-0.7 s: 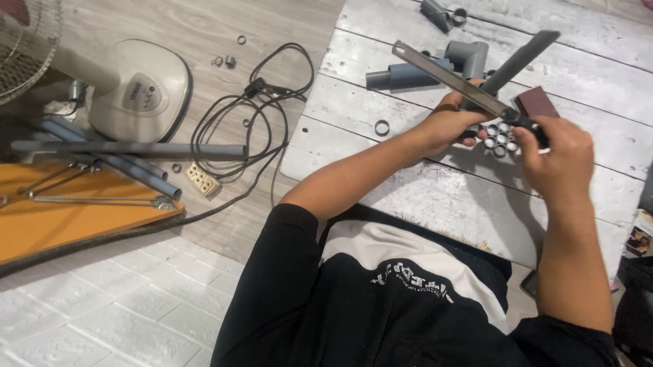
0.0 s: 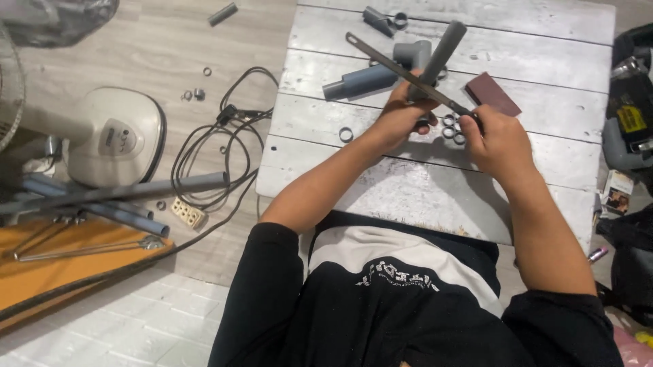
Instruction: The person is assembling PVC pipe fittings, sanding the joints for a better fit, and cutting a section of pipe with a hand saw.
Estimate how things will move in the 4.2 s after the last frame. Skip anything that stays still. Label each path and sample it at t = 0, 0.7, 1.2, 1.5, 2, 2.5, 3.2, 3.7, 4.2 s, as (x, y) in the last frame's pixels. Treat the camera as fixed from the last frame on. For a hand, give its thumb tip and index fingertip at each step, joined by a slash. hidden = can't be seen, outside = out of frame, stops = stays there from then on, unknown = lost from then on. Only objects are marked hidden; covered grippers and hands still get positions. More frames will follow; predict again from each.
hand saw with black handle: (416, 83) (413, 87) (420, 95) (409, 90) (417, 77) (417, 80) (471, 50) (467, 69) (483, 80)
gray PVC pipe with sleeve fitting: (433, 69) (434, 70) (431, 64) (436, 67) (433, 69) (433, 69) (392, 45) (445, 77) (453, 98)
left hand: (443, 99)/(438, 77) (444, 97)/(440, 80) (441, 88)/(435, 75) (444, 93)/(438, 78) (433, 97)/(433, 73) (433, 97)/(435, 77) (412, 65)/(401, 55) (443, 95)/(441, 72) (441, 117)/(429, 99)
right hand: (464, 117)/(473, 122) (464, 118)/(482, 125) (477, 126)/(477, 129) (466, 120)/(481, 124) (463, 115)/(483, 128) (464, 114)/(483, 124) (506, 89)/(517, 91) (504, 109)/(516, 104) (604, 240)/(610, 232)

